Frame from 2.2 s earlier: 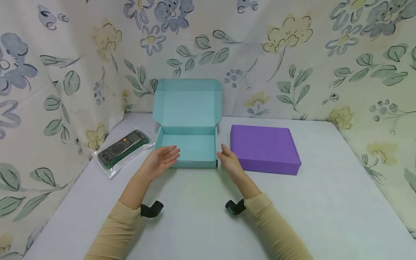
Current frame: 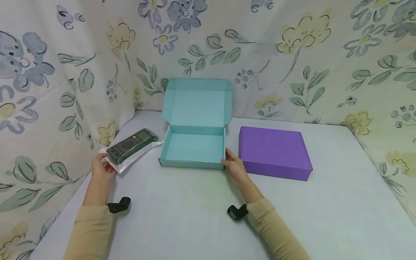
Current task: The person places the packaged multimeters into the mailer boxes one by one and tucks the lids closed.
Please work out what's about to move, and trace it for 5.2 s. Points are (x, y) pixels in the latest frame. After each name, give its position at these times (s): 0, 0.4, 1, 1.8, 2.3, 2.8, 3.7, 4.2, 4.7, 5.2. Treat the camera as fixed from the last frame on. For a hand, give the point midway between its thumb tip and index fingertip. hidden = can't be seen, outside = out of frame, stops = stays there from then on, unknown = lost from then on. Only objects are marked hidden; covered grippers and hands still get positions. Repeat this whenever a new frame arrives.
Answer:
bagged green and black multimeter: (131, 147) (130, 147) (130, 147) (127, 141) (121, 137) (131, 135) (165, 140) (175, 141) (182, 143) (189, 143)
left hand: (106, 156) (111, 153) (112, 149) (109, 145) (102, 143) (110, 141) (142, 143) (151, 143) (157, 143) (166, 141)

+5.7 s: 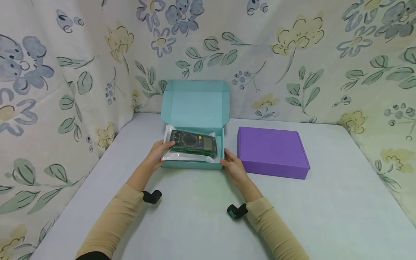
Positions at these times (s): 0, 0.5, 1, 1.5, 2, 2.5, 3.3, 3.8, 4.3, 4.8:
left hand: (172, 141) (170, 142) (167, 143) (170, 147) (174, 146) (174, 148) (168, 133) (152, 121) (152, 114) (156, 111)
right hand: (222, 154) (222, 155) (223, 154) (222, 154) (222, 154) (223, 154) (223, 153) (233, 133) (236, 122) (233, 118)

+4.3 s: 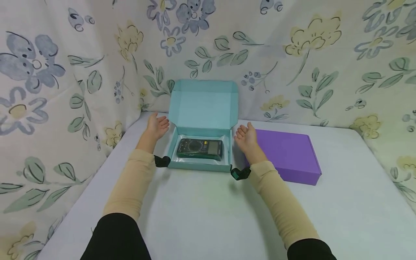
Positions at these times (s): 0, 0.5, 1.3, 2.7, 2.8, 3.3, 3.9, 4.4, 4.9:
teal mailer box: (202, 135) (202, 135) (201, 134) (199, 138) (200, 138) (199, 140) (198, 147) stops
left hand: (160, 114) (164, 111) (161, 113) (162, 114) (162, 114) (165, 114) (164, 126) (167, 141) (165, 145)
right hand: (245, 124) (242, 119) (243, 114) (239, 118) (239, 119) (237, 120) (232, 133) (229, 142) (234, 146)

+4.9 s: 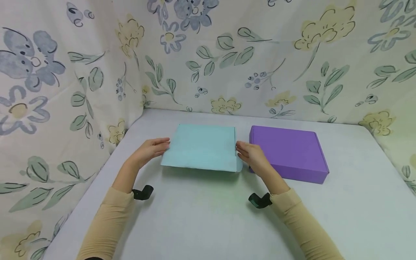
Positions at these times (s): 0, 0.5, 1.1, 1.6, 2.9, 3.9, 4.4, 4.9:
left hand: (168, 143) (166, 153) (165, 158) (164, 163) (167, 162) (168, 156) stops
right hand: (239, 144) (236, 154) (236, 161) (234, 167) (235, 170) (235, 159) stops

